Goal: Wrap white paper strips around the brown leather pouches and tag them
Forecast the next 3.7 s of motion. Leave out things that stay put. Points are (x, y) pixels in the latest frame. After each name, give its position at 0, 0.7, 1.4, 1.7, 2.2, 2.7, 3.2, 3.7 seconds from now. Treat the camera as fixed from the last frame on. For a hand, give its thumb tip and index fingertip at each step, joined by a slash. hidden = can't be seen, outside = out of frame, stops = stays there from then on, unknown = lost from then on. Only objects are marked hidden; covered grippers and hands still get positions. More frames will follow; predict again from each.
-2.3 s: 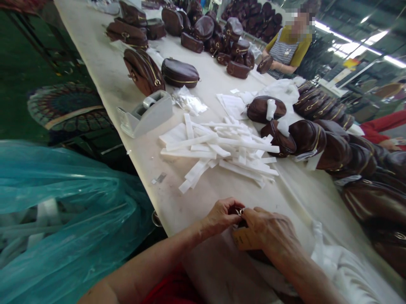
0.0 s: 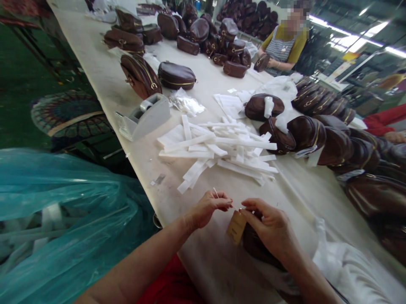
brown leather pouch: (276, 253) (280, 260) (288, 262) (288, 262) (288, 262) (301, 271) (301, 269) (306, 275)
small brown hang tag with string: (237, 227) (231, 231) (237, 215) (238, 214) (239, 208) (228, 211) (237, 214) (247, 211)
left hand: (236, 205)/(228, 208) (236, 221)/(221, 214) (224, 215)/(235, 203) (235, 220)/(237, 202) (238, 210)/(237, 200) (224, 210)/(221, 214) (240, 213)/(236, 209) (249, 213)/(243, 209)
right hand: (245, 209)/(240, 207) (245, 236)/(230, 227) (251, 223)/(242, 219) (248, 219)/(240, 219) (243, 212)/(237, 218) (251, 208)/(250, 201) (237, 222)/(238, 217) (252, 218)/(249, 222)

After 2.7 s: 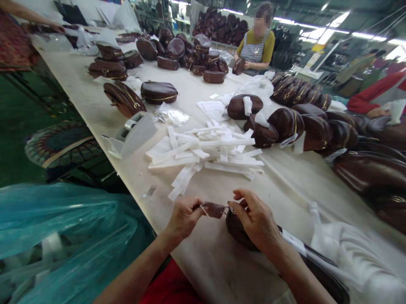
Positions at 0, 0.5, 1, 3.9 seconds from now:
small brown hang tag with string: (213, 209) (220, 210) (228, 205) hidden
brown leather pouch: (390, 211) (390, 211) (390, 211) outside
left hand: (209, 209)/(207, 213) (221, 209)/(219, 206) (229, 207)/(224, 205) (293, 209)/(288, 206)
right hand: (232, 203)/(232, 196) (222, 218)/(222, 213) (233, 212)/(232, 215) outside

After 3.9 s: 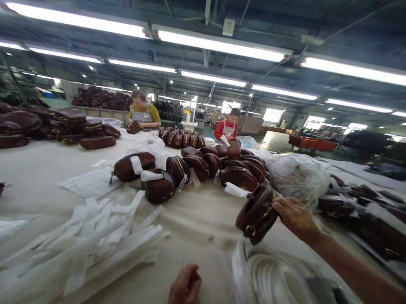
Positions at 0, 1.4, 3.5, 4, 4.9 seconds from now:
brown leather pouch: (258, 213) outside outside outside outside
left hand: (200, 274)/(198, 269) outside outside outside outside
right hand: (278, 206)/(272, 210) outside unknown

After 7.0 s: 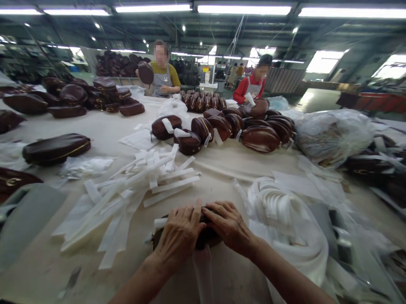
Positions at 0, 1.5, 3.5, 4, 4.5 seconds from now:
brown leather pouch: (193, 230) (218, 247) (206, 238) (212, 229) (211, 231)
narrow white paper strip: (187, 220) (221, 233) hidden hidden hidden
translucent wrapping band: (203, 274) (203, 274) hidden (212, 299) (209, 195)
left hand: (202, 220)/(200, 209) (210, 242)/(210, 222) (205, 208)/(201, 206) (213, 198)/(203, 203) (212, 198)/(206, 202)
right hand: (209, 225)/(201, 212) (208, 215)/(210, 214) (207, 288)/(203, 279) outside/(214, 284) (210, 196)/(208, 192)

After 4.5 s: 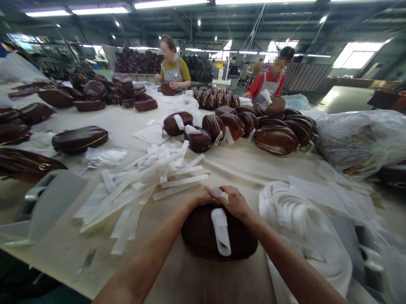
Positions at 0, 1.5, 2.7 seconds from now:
translucent wrapping band: (219, 195) (219, 210) (219, 214)
left hand: (222, 198)/(215, 201) (217, 210)/(215, 210) (226, 248)/(217, 226)
right hand: (220, 196)/(218, 191) (220, 208)/(222, 214) (225, 239)/(218, 241)

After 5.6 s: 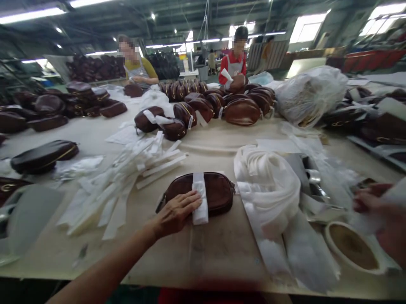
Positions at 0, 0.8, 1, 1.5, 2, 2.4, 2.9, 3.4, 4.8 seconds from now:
white paper strip: (377, 213) (213, 190) (236, 244) (212, 214) (208, 215) (205, 215) (202, 216) stops
left hand: (192, 211)/(203, 201) (192, 215)/(201, 206) (190, 213)/(202, 205) (183, 211)/(201, 200) (189, 212)/(201, 201) (190, 214)/(201, 202) (189, 215)/(198, 207) (198, 215)/(199, 208) (199, 215)/(203, 211)
right hand: (356, 191)/(354, 185) (218, 208)/(220, 205) (242, 220)/(233, 226) (179, 221)/(183, 225) unknown

